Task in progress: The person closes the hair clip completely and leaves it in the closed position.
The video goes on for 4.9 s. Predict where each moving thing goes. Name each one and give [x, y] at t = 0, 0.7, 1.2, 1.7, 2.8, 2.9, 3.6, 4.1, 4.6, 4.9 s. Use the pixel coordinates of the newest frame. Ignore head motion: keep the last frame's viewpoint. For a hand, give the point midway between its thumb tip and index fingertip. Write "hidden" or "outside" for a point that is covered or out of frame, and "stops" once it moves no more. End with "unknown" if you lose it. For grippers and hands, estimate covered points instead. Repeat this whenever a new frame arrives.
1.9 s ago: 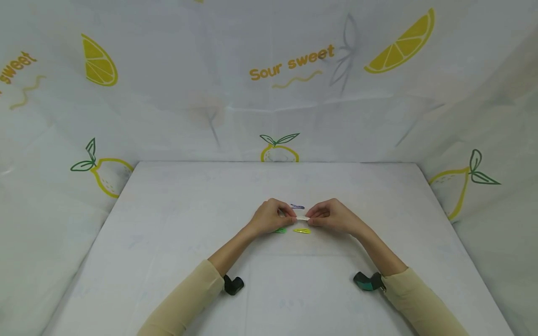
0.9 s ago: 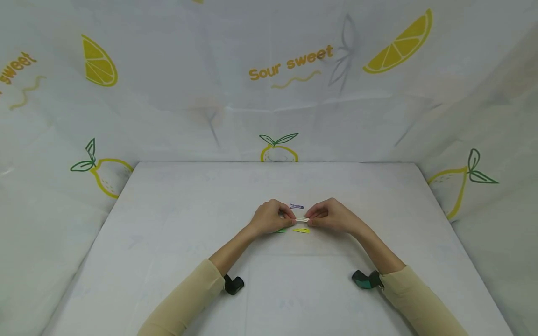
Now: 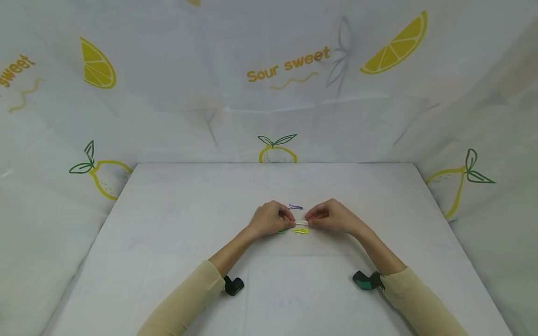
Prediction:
left hand: [300, 225] [300, 223] [296, 213] stops
right hand: [315, 223] [314, 221] [313, 214] [312, 210] stops

